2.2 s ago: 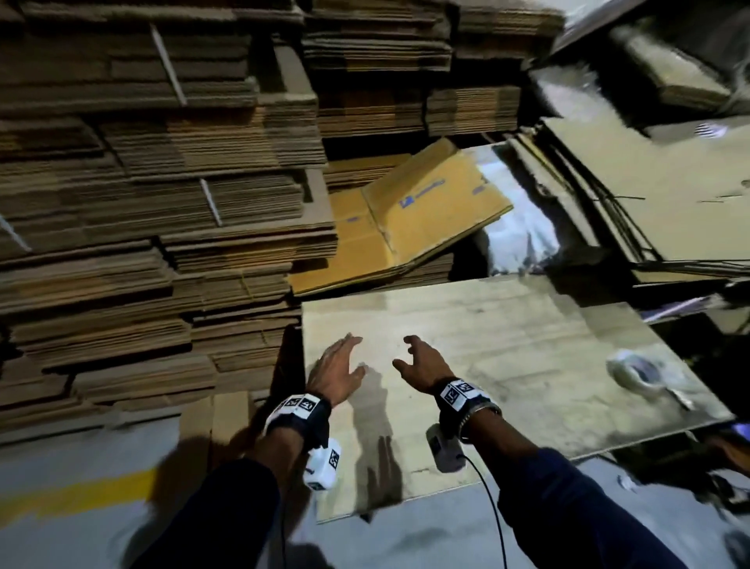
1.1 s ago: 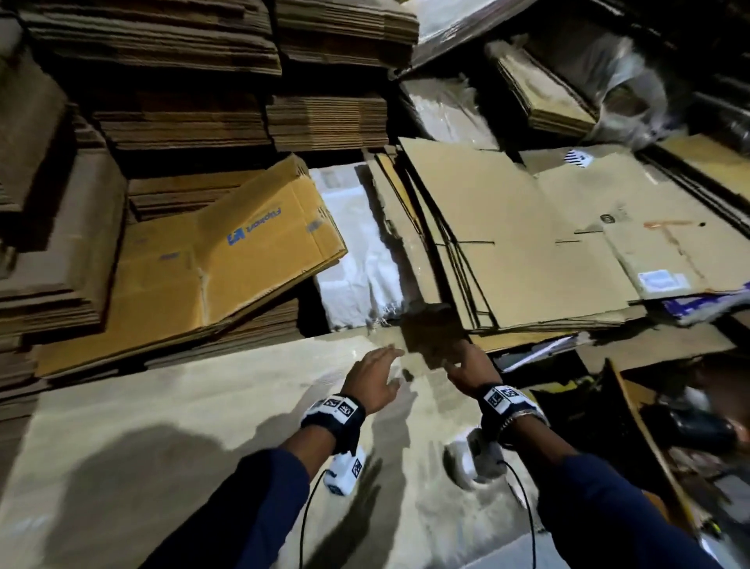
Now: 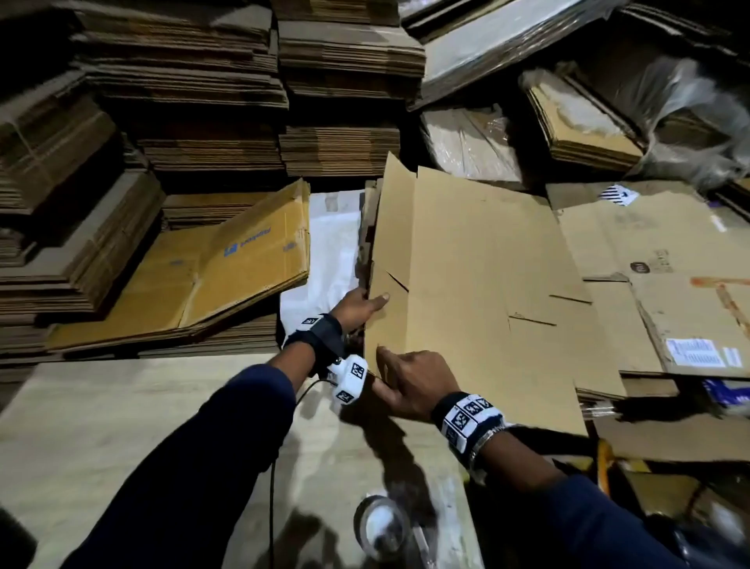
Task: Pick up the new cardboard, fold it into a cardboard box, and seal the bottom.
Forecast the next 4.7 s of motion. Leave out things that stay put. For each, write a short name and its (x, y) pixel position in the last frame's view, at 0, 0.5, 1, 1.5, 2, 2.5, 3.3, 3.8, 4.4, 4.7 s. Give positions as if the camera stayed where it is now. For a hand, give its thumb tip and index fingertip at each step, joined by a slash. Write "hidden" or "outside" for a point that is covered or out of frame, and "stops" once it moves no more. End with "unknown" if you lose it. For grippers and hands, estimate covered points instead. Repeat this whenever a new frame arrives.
plain brown cardboard box: (480, 293) (350, 292) (158, 338) (169, 385) (185, 400) (176, 398) (147, 414) (134, 438) (115, 455) (93, 480)
left hand: (393, 294)/(374, 294) (227, 325)/(231, 315) outside outside (4, 468)/(22, 418) (4, 380)/(19, 381) outside outside outside outside
right hand: (374, 380)/(385, 364) (279, 365)/(306, 327) outside/(39, 342) (17, 305)/(54, 322) (71, 352)/(100, 323) (91, 349)/(103, 323) (170, 394)/(187, 384) (176, 479)/(193, 482) (195, 482)/(182, 436) outside/(126, 565)

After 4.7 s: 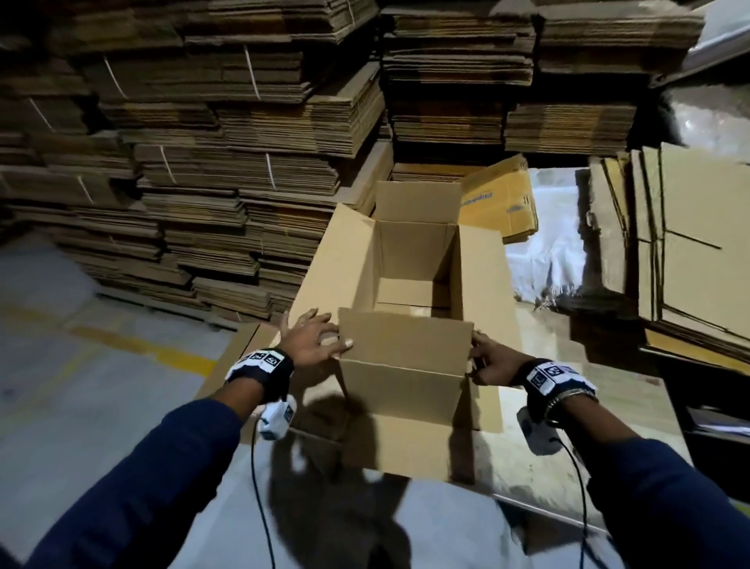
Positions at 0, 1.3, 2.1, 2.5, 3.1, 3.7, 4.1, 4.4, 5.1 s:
plain brown cardboard box: (404, 328) (407, 317) (411, 316) (413, 320) (410, 316) (428, 320) (417, 319) (403, 317) (411, 318)
left hand: (354, 347)/(344, 333) (367, 278)/(356, 263) (366, 279)/(361, 264) (363, 273)/(346, 259) (346, 239)/(347, 230) (401, 318)/(400, 292) (399, 331)/(399, 293) (384, 340)/(387, 302) (389, 345)/(390, 308)
right hand: (472, 382)/(452, 374) (449, 292)/(462, 295) (436, 203)/(471, 195) (432, 238)/(443, 239) (442, 268)/(449, 250) (472, 309)/(501, 308) (464, 262)/(461, 250) (429, 267)/(437, 263) (408, 334)/(420, 315)

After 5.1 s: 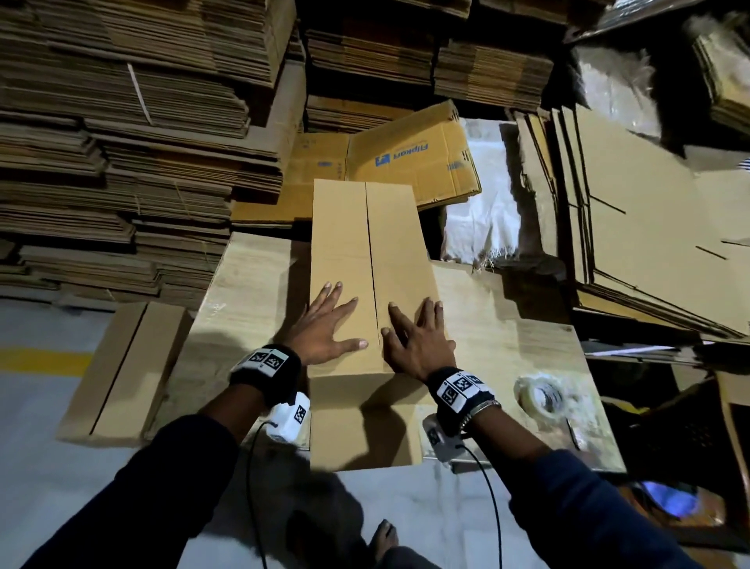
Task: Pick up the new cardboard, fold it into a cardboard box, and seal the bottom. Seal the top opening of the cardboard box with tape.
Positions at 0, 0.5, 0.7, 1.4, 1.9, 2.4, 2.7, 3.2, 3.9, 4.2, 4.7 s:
clear tape roll: (541, 397) (541, 397) (541, 397) (532, 400) (521, 385) (477, 264) (428, 248) (389, 262) (373, 232) (374, 232) (376, 224)
left hand: (366, 345)/(356, 296) (419, 308)/(411, 290) (525, 332)/(516, 320) (548, 417)/(554, 402) (534, 405)/(547, 385) (517, 288)/(506, 275) (462, 259)/(446, 248) (403, 275)/(393, 264) (394, 224)/(384, 218) (393, 207)/(380, 212) (390, 201)/(388, 208)
right hand: (388, 329)/(394, 303) (432, 324)/(435, 305) (498, 350)/(501, 335) (553, 426)/(560, 413) (567, 396)/(565, 395) (530, 259)/(528, 265) (462, 230)/(464, 235) (399, 237)/(403, 242) (380, 201)/(384, 207) (386, 177)/(388, 176) (378, 173)/(386, 176)

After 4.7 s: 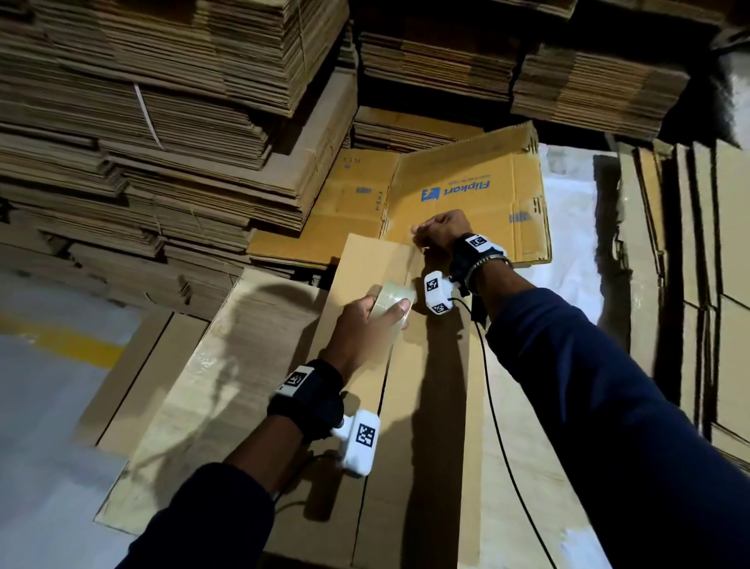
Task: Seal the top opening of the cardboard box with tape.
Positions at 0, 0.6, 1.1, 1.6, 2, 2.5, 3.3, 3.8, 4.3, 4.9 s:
clear tape roll: (394, 305) (399, 304) (401, 314) (404, 318) (404, 317) (402, 319) (401, 316) (394, 357) (389, 383) (370, 455)
left hand: (404, 302)/(402, 303) (410, 287)/(411, 297) (412, 298)/(415, 309) (415, 301)/(416, 313) (414, 309)/(416, 312) (415, 309)/(417, 313) (409, 311)/(415, 315) (408, 345)/(408, 358) (407, 354)/(406, 370) (398, 428)/(396, 436)
right hand: (408, 234)/(417, 240) (405, 244)/(421, 248) (421, 246)/(430, 240) (412, 245)/(404, 253) (398, 243)/(404, 260) (404, 247)/(408, 256) (398, 282)/(406, 245) (395, 310)/(398, 270) (393, 319)/(393, 280) (386, 347)/(388, 311)

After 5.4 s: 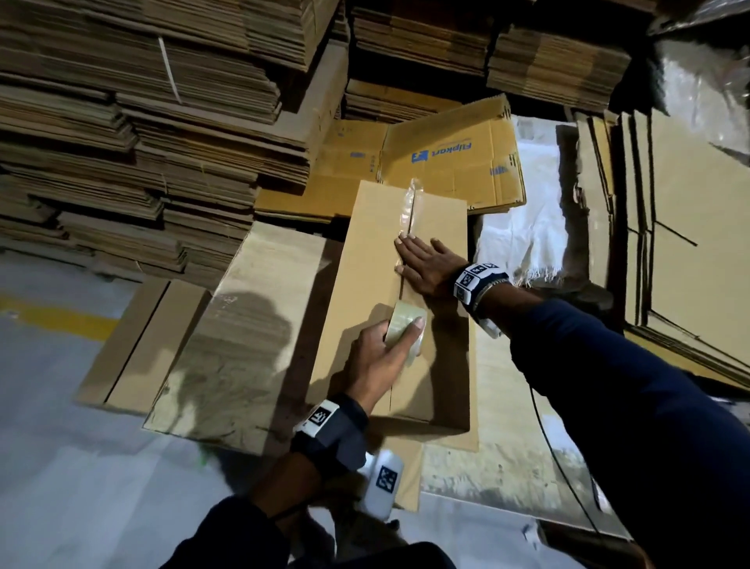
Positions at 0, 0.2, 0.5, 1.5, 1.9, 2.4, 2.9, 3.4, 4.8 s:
clear tape roll: (405, 330) (408, 326) (409, 362) (398, 399) (384, 449) (388, 445) (389, 423) (389, 428) (349, 423)
thin metal cutter blade: (598, 494) (598, 494) hidden hidden hidden hidden hidden hidden (587, 471)
left hand: (422, 321)/(417, 342) (416, 320)/(416, 343) (424, 365)/(410, 370) (427, 407)/(421, 407) (401, 453)/(403, 462) (404, 447)/(397, 455) (397, 425)/(397, 421) (398, 425)/(399, 424) (512, 526)/(508, 491)
right hand: (399, 267)/(398, 242) (401, 296)/(398, 264) (395, 297)/(395, 269) (401, 364)/(399, 318) (394, 358)/(398, 318) (394, 374)/(394, 332) (390, 399)/(392, 350) (387, 403)/(394, 350) (594, 493)/(597, 485)

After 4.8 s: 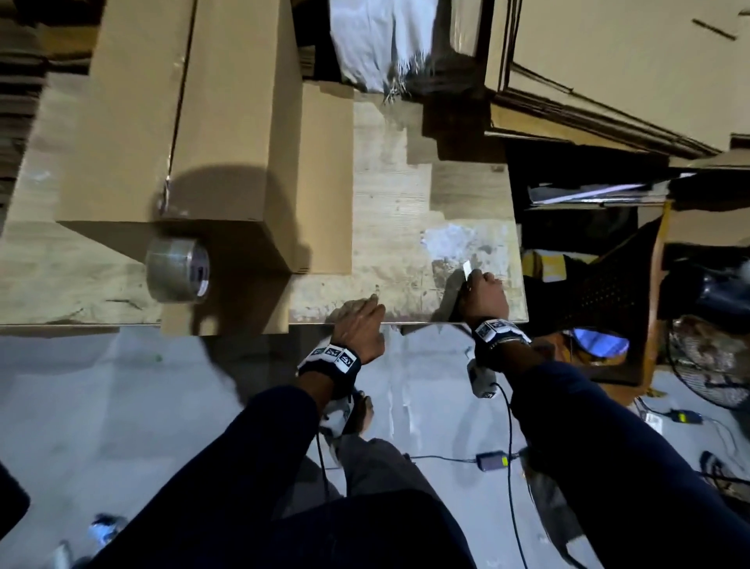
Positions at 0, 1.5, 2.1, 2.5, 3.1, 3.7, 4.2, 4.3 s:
clear tape roll: (178, 269) (213, 265) (216, 283) (215, 285) (202, 293) (169, 288) (161, 292) (155, 294)
thin metal cutter blade: (468, 272) (170, 181) (155, 207) (173, 243) (205, 261) (183, 170) (176, 181) (174, 203)
left hand: (381, 331)/(381, 305) (161, 241)/(158, 243) (162, 255)/(176, 257) (158, 252)/(171, 258) (147, 261)/(156, 261) (53, 213)/(120, 238) (79, 213)/(128, 247) (71, 212)/(126, 247)
right hand: (468, 290)/(475, 282) (149, 228)/(191, 180) (175, 237)/(182, 231) (182, 251)/(175, 233) (230, 263)/(225, 254) (157, 177)/(177, 164) (135, 224)/(188, 150) (149, 236)/(186, 151)

